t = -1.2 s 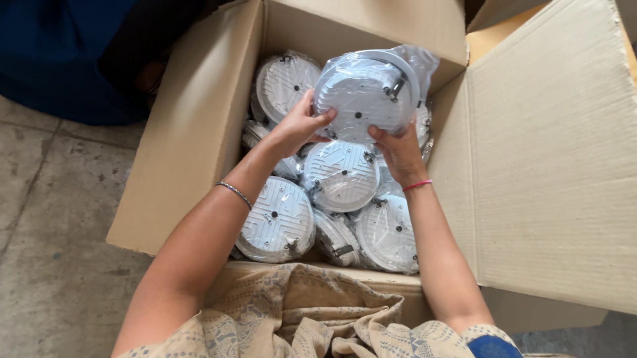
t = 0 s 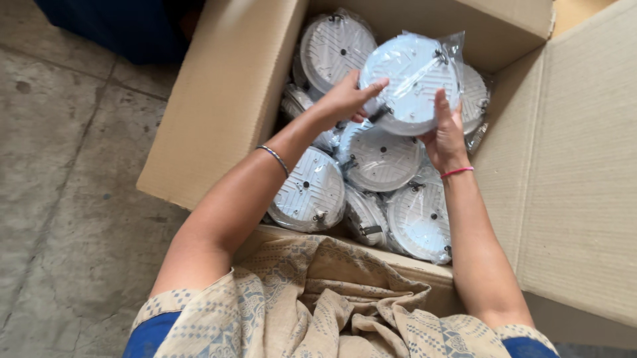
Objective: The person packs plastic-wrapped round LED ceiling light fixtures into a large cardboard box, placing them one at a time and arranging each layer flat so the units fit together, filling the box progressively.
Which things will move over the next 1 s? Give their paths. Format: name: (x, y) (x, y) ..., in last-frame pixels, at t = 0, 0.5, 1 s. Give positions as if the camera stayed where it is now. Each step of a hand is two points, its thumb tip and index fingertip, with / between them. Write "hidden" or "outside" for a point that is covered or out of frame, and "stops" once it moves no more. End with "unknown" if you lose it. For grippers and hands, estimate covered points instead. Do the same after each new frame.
plastic-wrapped round white LED light fixtures: (411, 84) (482, 84) (448, 78)
right hand: (443, 92)/(442, 83) (526, 83)/(498, 70) (488, 83)/(464, 77)

